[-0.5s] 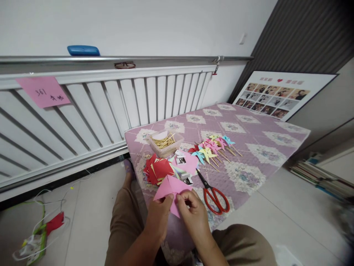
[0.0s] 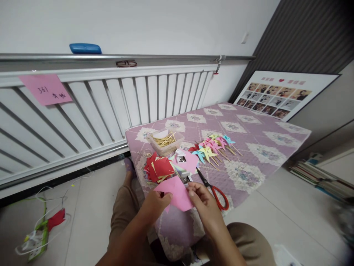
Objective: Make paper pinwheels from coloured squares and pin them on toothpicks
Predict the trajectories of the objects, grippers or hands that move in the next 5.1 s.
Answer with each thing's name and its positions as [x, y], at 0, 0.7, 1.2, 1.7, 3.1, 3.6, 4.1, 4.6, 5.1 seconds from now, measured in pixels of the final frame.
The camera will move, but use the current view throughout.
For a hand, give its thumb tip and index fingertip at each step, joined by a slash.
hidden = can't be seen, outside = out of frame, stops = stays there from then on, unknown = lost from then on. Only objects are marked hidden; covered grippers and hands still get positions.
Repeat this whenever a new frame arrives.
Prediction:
pink paper pinwheel: [175, 194] [180, 197] [190, 194] [188, 204] [184, 198] [184, 199] [180, 195] [178, 193] [179, 192]
left hand: [170, 195]/[165, 202] [171, 197]/[174, 198] [178, 189]/[176, 185] [187, 210]/[186, 207] [182, 193]/[182, 196] [184, 195]/[182, 196] [181, 193]/[178, 192] stops
right hand: [187, 190]/[187, 187] [176, 199]/[172, 194] [187, 195]/[184, 194] [186, 204]/[182, 199] [199, 201]/[196, 199] [201, 201]/[197, 201] [191, 208]/[191, 201] [180, 202]/[179, 201] [182, 196]/[182, 203]

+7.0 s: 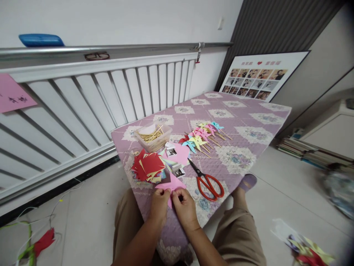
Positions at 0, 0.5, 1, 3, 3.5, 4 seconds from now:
pink paper pinwheel: [171, 187] [167, 192] [168, 198] [165, 198] stops
right hand: [174, 191]/[174, 199] [184, 192]/[184, 190] [180, 205]/[179, 196] [169, 196]/[172, 202] [168, 196]/[171, 193] [168, 195]/[173, 177]

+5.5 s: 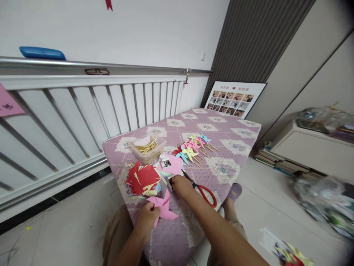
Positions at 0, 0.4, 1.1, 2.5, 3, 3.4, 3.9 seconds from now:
pink paper pinwheel: [163, 208] [161, 208] [161, 207] [164, 206] [169, 207] stops
left hand: [161, 207]/[160, 209] [160, 207]/[160, 208] [160, 206]/[159, 208] [165, 204]/[164, 207] [168, 209]/[167, 212] [168, 210]/[167, 215] [168, 210]/[169, 211]
right hand: [172, 185]/[173, 186] [168, 183]/[171, 184] [180, 188]/[178, 192] [185, 202]/[186, 208] [183, 205]/[185, 211] [178, 212]/[175, 216] [172, 212]/[170, 215]

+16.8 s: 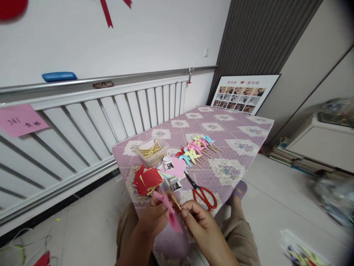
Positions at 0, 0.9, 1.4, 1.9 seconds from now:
pink paper pinwheel: [168, 209] [160, 208] stops
wooden stick: [178, 205] [169, 208] stops
left hand: [168, 205]/[170, 206] [162, 199]/[161, 208] [163, 203]/[161, 208] [161, 197]/[161, 207]
right hand: [180, 208]/[182, 217] [172, 210]/[176, 221] [171, 212]/[176, 221] [172, 214]/[175, 221]

